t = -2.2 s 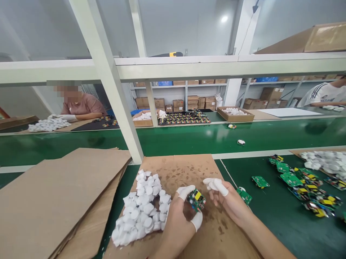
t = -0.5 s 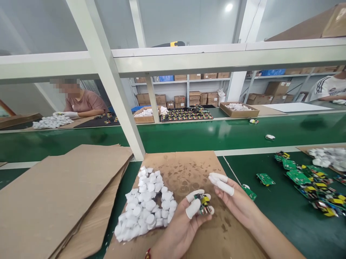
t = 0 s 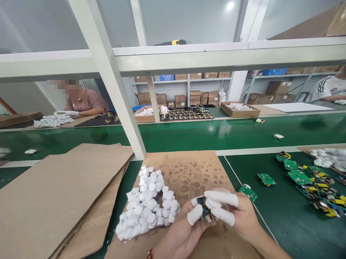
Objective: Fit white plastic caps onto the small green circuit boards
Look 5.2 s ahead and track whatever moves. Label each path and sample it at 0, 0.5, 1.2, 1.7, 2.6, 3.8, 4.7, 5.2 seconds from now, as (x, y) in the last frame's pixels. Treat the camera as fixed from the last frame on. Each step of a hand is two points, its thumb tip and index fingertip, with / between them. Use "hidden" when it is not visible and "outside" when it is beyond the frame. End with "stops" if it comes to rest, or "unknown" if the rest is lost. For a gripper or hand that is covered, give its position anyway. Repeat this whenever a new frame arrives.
small green circuit board: (205, 209) (207, 216) (211, 230) (213, 229) (212, 217) (219, 240) (217, 220) (210, 222)
white cap: (213, 204) (213, 209) (220, 235) (222, 233) (216, 214) (227, 247) (222, 224) (215, 222)
left hand: (203, 203)/(209, 200) (206, 209)/(211, 209) (217, 239)/(220, 210) (215, 234)/(220, 207) (214, 210)/(224, 214) outside/(225, 232) (221, 229)/(222, 211) (213, 216)/(223, 223)
right hand: (211, 211)/(208, 195) (218, 225)/(212, 203) (214, 236)/(201, 225) (221, 246)/(205, 220) (219, 229)/(198, 212) outside/(212, 243) (218, 236)/(204, 225) (217, 210)/(196, 211)

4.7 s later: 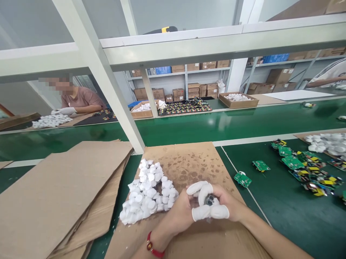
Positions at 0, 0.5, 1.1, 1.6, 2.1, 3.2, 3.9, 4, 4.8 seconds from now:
small green circuit board: (210, 203) (198, 209) (198, 203) (208, 208) (209, 206) (191, 211) (196, 203) (197, 209) (191, 211)
white cap: (215, 206) (202, 209) (201, 199) (211, 205) (212, 202) (194, 208) (203, 211) (203, 214) (198, 211)
left hand: (214, 210)/(215, 196) (205, 199)/(216, 205) (205, 192)/(209, 199) (202, 197)/(216, 206) (202, 193)/(209, 203) (187, 180)/(211, 196) (203, 195)/(211, 195) (207, 200)/(214, 199) (216, 207)/(220, 203)
right hand: (210, 215)/(198, 208) (210, 194)/(192, 196) (204, 196)/(188, 186) (209, 198)/(191, 191) (205, 203)/(189, 186) (195, 225)/(183, 193) (200, 233)/(184, 189) (203, 240)/(184, 200) (204, 234)/(187, 200)

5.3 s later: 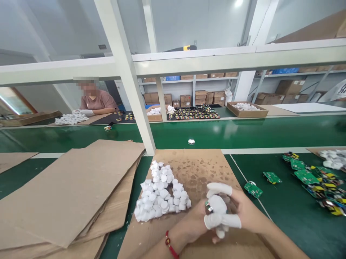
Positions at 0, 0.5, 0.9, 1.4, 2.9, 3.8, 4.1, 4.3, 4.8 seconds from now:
small green circuit board: (211, 207) (222, 139) (251, 145) stops
white cap: hidden (222, 137) (251, 144) stops
small green circuit board: (253, 189) (253, 189) (253, 189) (229, 193) hidden hidden (247, 222) (245, 223) (238, 221)
small white cap piece: hidden hidden hidden hidden (193, 197) (184, 158) stops
left hand: (228, 216)/(234, 218) (229, 231)/(223, 230) (237, 236)/(235, 226) (228, 208)/(226, 192) (241, 249)/(233, 258) (229, 215)/(231, 228) (229, 219)/(225, 230) (228, 218)/(228, 231) (225, 215)/(229, 224)
right hand: (218, 216)/(207, 187) (226, 135)/(226, 137) (236, 164)/(234, 160) (231, 200)/(221, 186) (198, 202)/(197, 202) (184, 160)/(181, 155) (171, 174)/(165, 165) (170, 186)/(156, 179) (174, 183)/(170, 184)

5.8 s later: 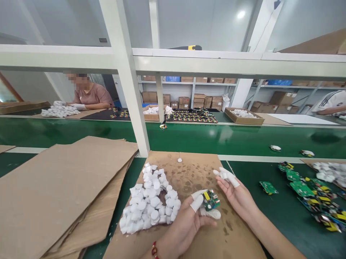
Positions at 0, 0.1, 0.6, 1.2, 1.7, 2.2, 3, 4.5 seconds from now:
small green circuit board: (211, 199) (210, 197) (204, 192) (210, 201) (206, 204) (207, 203) (211, 213) (223, 231)
white cap: (218, 173) (220, 173) (219, 181) (220, 185) (222, 185) (219, 192) (220, 183) (234, 242)
left hand: (204, 195)/(211, 194) (204, 194)/(208, 191) (196, 185)/(204, 181) (208, 196)/(211, 191) (219, 220)/(205, 188) (216, 207)/(209, 190) (216, 213)/(217, 199) outside/(224, 220)
right hand: (226, 173)/(223, 170) (227, 174)/(224, 170) (221, 182)/(217, 174) (219, 183)/(215, 177) (222, 179)/(216, 174) (219, 192)/(211, 180) (219, 183)/(216, 175) (247, 258)/(208, 222)

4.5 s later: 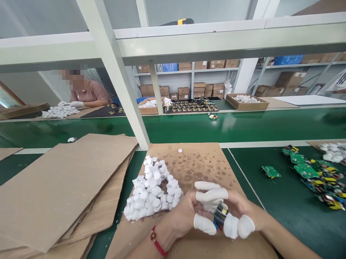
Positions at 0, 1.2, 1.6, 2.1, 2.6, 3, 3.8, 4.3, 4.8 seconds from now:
small green circuit board: (221, 216) (218, 205) (217, 205) (220, 206) (217, 205) (225, 218) (222, 220) (222, 210) (224, 213)
white cap: (231, 226) (223, 209) (222, 207) (224, 207) (222, 211) (228, 228) (230, 229) (225, 217) (230, 217)
left hand: (220, 243)/(223, 205) (228, 222)/(226, 204) (225, 213)/(224, 205) (221, 207)/(226, 203) (220, 221)/(219, 206) (226, 245)/(216, 206) (228, 239)/(227, 202) (222, 220)/(223, 196) (229, 229)/(226, 193)
right hand: (244, 241)/(205, 208) (215, 211)/(206, 208) (211, 220)/(202, 206) (225, 209)/(201, 195) (221, 231)/(204, 206) (247, 251)/(217, 233) (232, 214)/(212, 229) (224, 228)/(209, 215) (223, 230)/(212, 226)

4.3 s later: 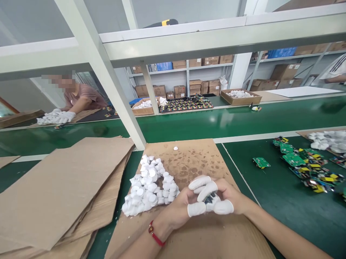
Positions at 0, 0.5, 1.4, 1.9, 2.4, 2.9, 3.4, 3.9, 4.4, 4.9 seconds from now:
small green circuit board: (210, 199) (212, 202) (205, 212) (204, 207) (201, 199) (202, 200) (207, 202) (209, 202) (208, 198) (207, 197)
white cap: (213, 205) (216, 205) (209, 210) (207, 203) (203, 196) (205, 197) (210, 203) (212, 207) (212, 202) (209, 197)
left hand: (209, 208)/(212, 188) (215, 216)/(214, 184) (199, 216)/(212, 213) (205, 211)/(210, 201) (202, 199)/(208, 198) (201, 199)/(207, 205) (208, 208)/(213, 204) (211, 217)/(213, 200) (212, 210)/(213, 197) (209, 201)/(212, 199)
right hand: (211, 215)/(199, 205) (210, 217)/(201, 214) (216, 205)/(200, 198) (213, 206)/(195, 197) (207, 203)/(192, 190) (205, 209)/(193, 194) (206, 217)/(193, 199) (214, 205)/(205, 205) (211, 206)/(208, 205) (207, 204)/(199, 198)

